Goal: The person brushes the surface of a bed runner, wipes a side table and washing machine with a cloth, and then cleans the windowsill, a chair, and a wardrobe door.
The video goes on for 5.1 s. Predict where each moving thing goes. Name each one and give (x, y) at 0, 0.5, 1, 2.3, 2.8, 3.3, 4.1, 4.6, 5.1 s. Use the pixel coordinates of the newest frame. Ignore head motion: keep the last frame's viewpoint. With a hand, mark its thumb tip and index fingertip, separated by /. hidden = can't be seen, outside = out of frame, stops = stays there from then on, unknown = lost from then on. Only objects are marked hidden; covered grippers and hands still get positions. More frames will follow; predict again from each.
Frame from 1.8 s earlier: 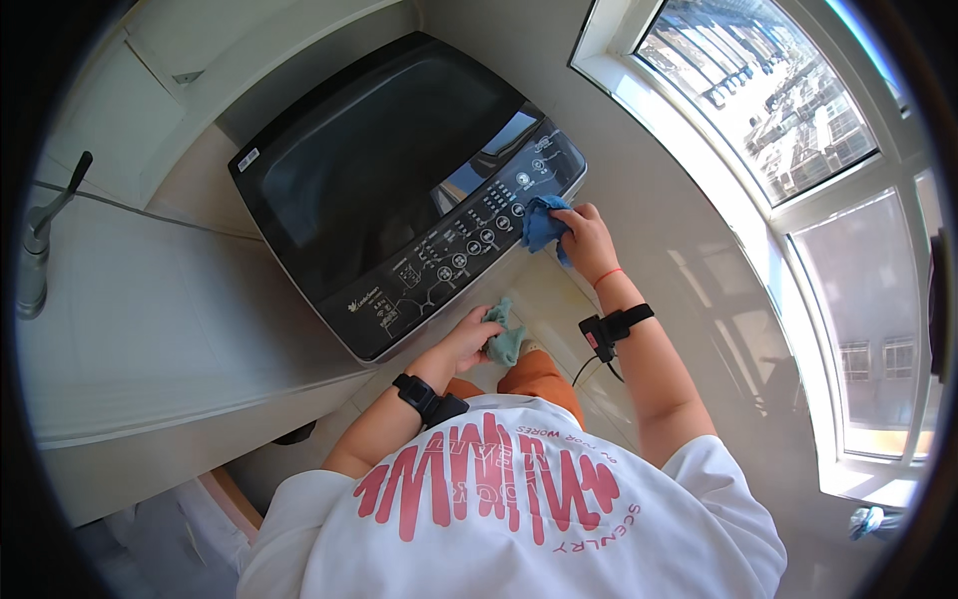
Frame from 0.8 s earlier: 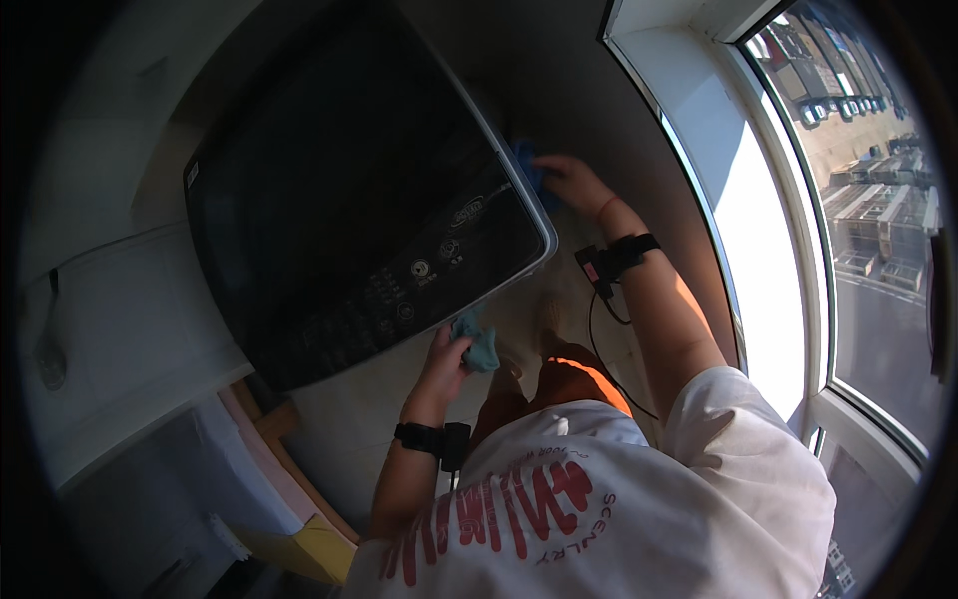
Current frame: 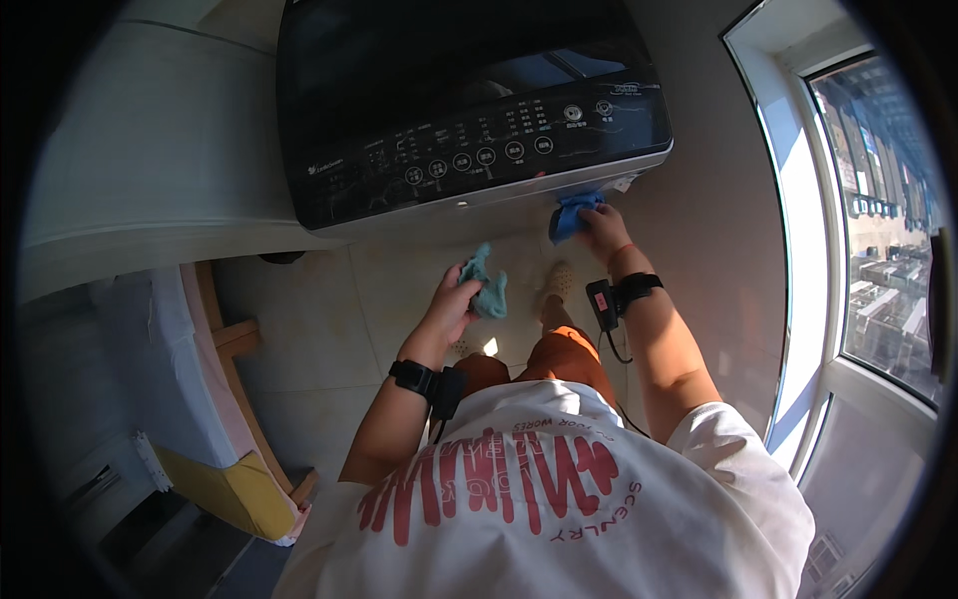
blue cloth: (572, 214) (485, 206) (425, 221) (486, 224) (488, 216) (387, 231) (365, 251) (284, 213) (283, 216)
green cloth: (485, 285) (411, 301) (423, 311) (500, 311) (499, 311) (455, 330) (350, 327) (316, 312) (302, 337)
left hand: (478, 281)/(474, 262) (405, 304)/(405, 289) (410, 312)/(411, 300) (495, 315)/(494, 309) (494, 316)/(491, 311) (447, 332)/(445, 324) (343, 336)/(345, 326) (308, 322)/(312, 313) (296, 337)/(296, 327)
right hand: (593, 205)/(594, 197) (489, 203)/(501, 194) (442, 238)/(436, 236) (497, 227)/(496, 225) (511, 227)/(512, 224) (398, 221)/(399, 215) (345, 229)/(346, 232) (293, 216)/(296, 212) (302, 223)/(304, 219)

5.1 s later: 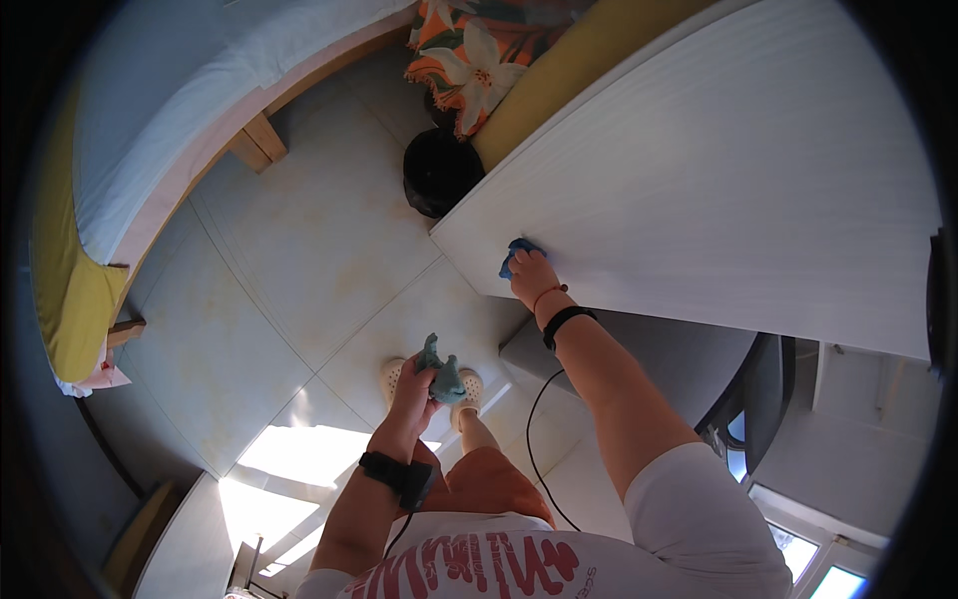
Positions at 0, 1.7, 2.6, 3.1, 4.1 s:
blue cloth: (518, 253) outside outside (726, 489) (679, 470)
green cloth: (442, 373) (613, 515) (699, 526) (716, 492) (625, 502)
left hand: (436, 368)/(437, 353) (623, 512)/(623, 505) (706, 523)/(701, 521) (720, 489)/(717, 483) (631, 496)/(626, 484)
right hand: (529, 287)/(529, 284) outside (761, 590)/(761, 590) (717, 489)/(725, 485) (652, 486)/(652, 480)

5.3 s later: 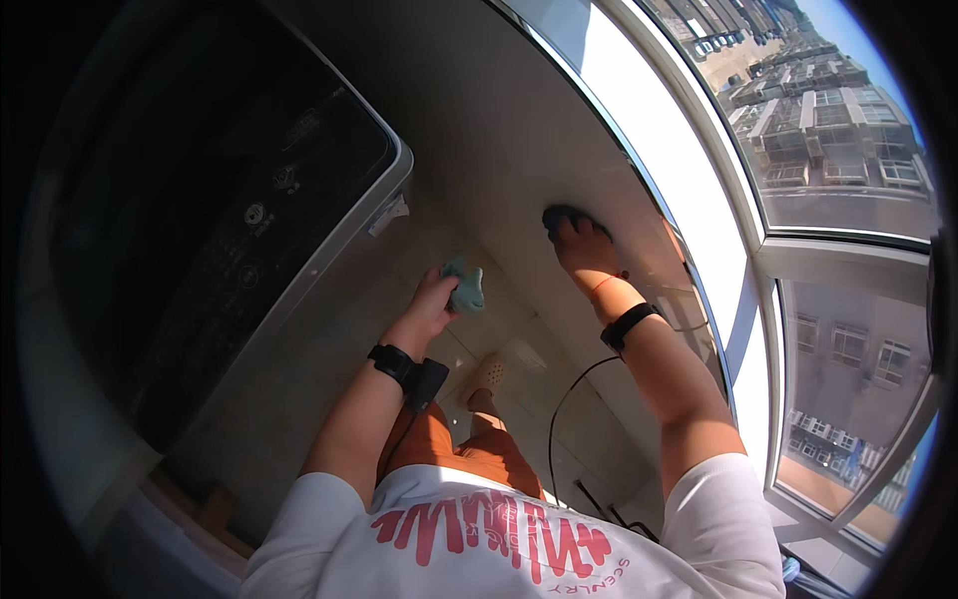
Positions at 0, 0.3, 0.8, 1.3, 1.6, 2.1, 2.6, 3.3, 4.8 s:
blue cloth: (564, 220) (497, 206) (594, 327) (645, 396) (689, 337) (646, 320) (708, 414) (754, 458) (702, 422)
green cloth: (465, 288) (451, 325) (456, 301) (541, 307) (568, 367) (514, 385) (552, 389) (656, 448) (567, 464)
left hand: (454, 286)/(455, 271) (444, 323)/(447, 313) (449, 287)/(455, 282) (544, 302)/(547, 289) (563, 359)/(568, 350) (516, 380)/(511, 365) (548, 380)/(553, 373) (661, 442)/(663, 438) (565, 463)/(567, 455)
right hand: (569, 253)/(567, 237) (504, 225)/(504, 218) (589, 342)/(585, 333) (660, 386)/(655, 376) (690, 367)/(691, 360) (652, 345)/(647, 329) (708, 416)/(723, 398) (737, 468)/(745, 461) (698, 441)/(698, 435)

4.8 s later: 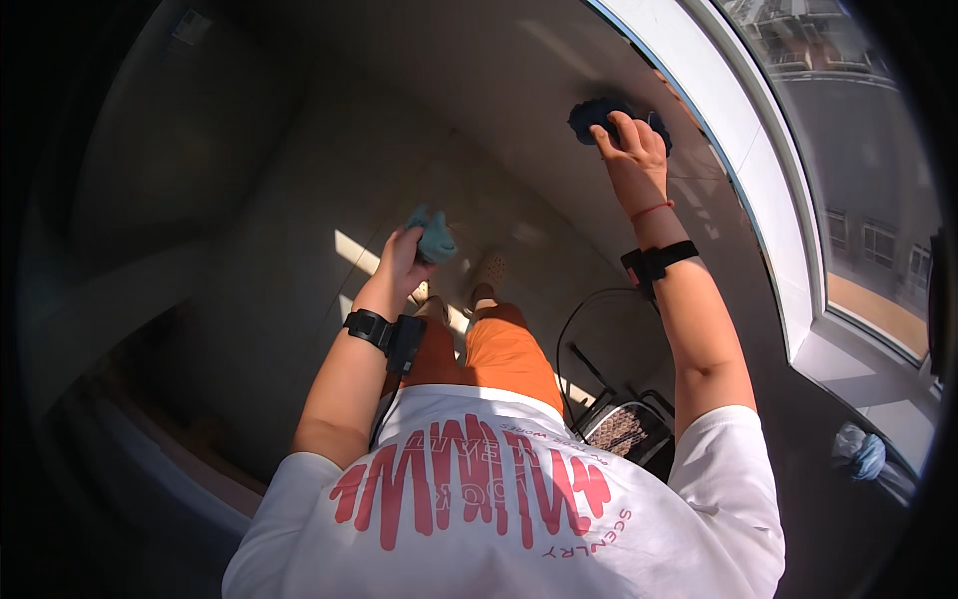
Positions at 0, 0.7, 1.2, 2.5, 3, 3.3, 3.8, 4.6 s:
blue cloth: (605, 120) (508, 117) (494, 135) (649, 284) (680, 326) (697, 308) (694, 372) (750, 452)
green cloth: (433, 237) (472, 263) (506, 281) (509, 270) (549, 258) (553, 258) (654, 334) (630, 372)
left hand: (424, 231)/(431, 224) (470, 269)/(465, 262) (502, 284)/(497, 276) (498, 266)/(498, 259) (549, 251)/(558, 245) (554, 246)/(565, 244) (663, 329)/(666, 334) (637, 378)/(644, 371)
right hand: (622, 159)/(612, 143) (539, 146)/(532, 140) (509, 152)/(507, 149) (655, 282)/(655, 276) (695, 336)/(698, 329) (682, 293)/(690, 289) (693, 386)/(700, 381) (753, 448)/(768, 453)

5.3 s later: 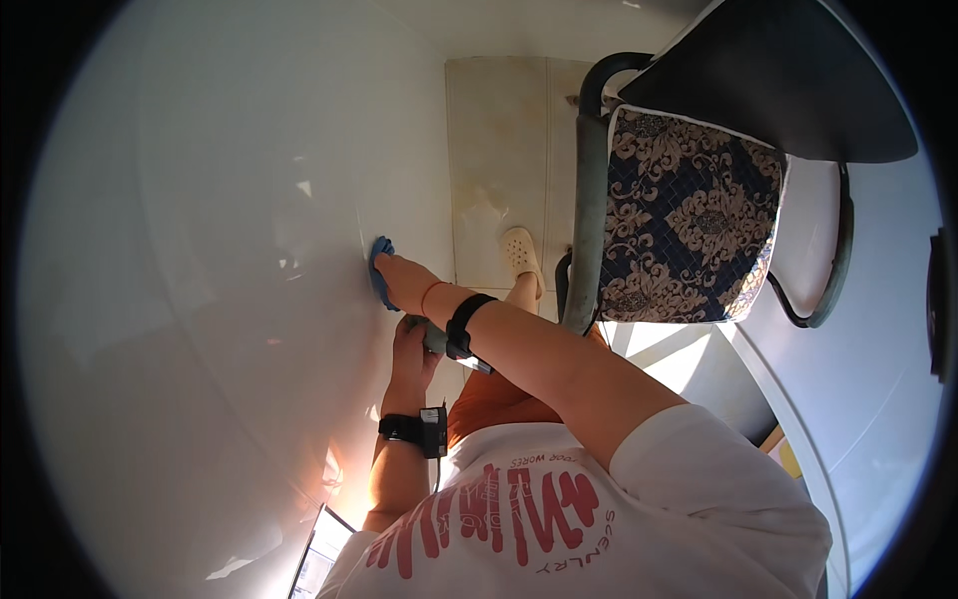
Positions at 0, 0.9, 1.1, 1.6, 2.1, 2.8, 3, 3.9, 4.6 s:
blue cloth: (380, 270) (524, 332) (556, 306) (524, 100) (686, 139) (712, 85) (648, 115) (540, 324) (753, 181)
green cloth: (433, 335) (406, 290) (391, 235) (387, 92) (444, 89) (528, 223) (509, 245) (430, 247) (566, 186)
left hand: (447, 366)/(444, 350) (392, 297)/(394, 279) (373, 224)/(380, 214) (380, 86)/(388, 80) (423, 82)/(432, 79) (512, 220)/(526, 211) (488, 243)/(502, 229) (411, 237)/(419, 228) (554, 163)/(563, 159)
right hand: (417, 338)/(404, 324) (543, 327)/(525, 324) (596, 331)/(577, 314) (561, 106)/(540, 72) (705, 136)/(697, 109) (714, 98)/(714, 83) (663, 137)/(655, 122) (562, 329)/(544, 328) (765, 193)/(759, 177)

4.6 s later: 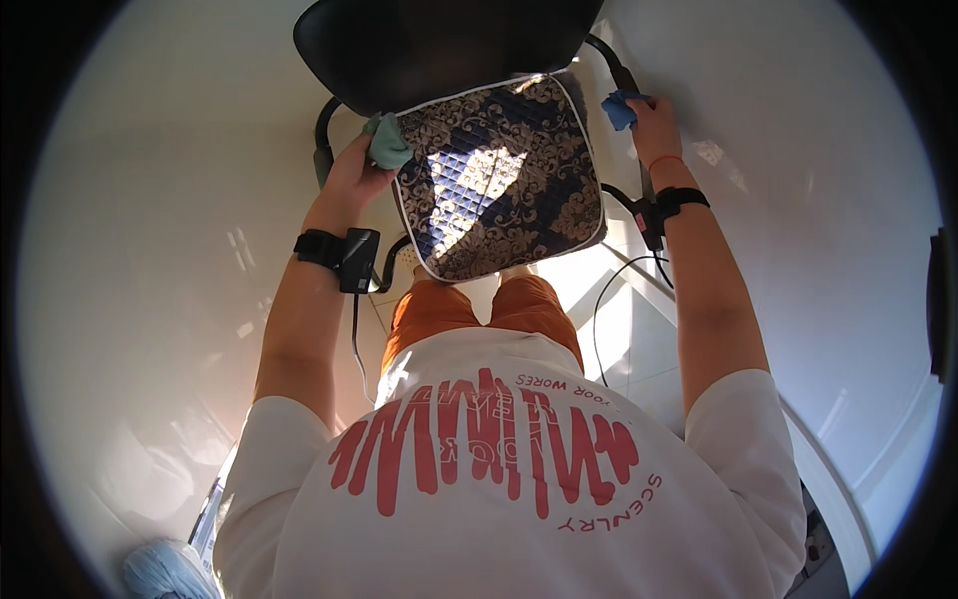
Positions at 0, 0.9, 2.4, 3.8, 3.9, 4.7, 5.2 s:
blue cloth: (621, 109) (616, 230) (460, 258) (620, 144) (623, 144) (632, 157) (625, 166)
green cloth: (388, 142) (438, 163) (392, 315) (365, 196) (367, 189) (362, 196) (378, 174)
left hand: (372, 125)/(385, 118) (422, 168)/(435, 165) (378, 319)/(379, 304) (360, 188)/(323, 201) (361, 185)/(325, 199) (337, 189)/(336, 194) (384, 157)/(342, 159)
right hand: (638, 121)/(629, 105) (623, 236)/(621, 218) (479, 266)/(471, 256) (635, 133)/(638, 128) (635, 133)/(639, 128) (626, 139)/(633, 128) (620, 150)/(628, 134)

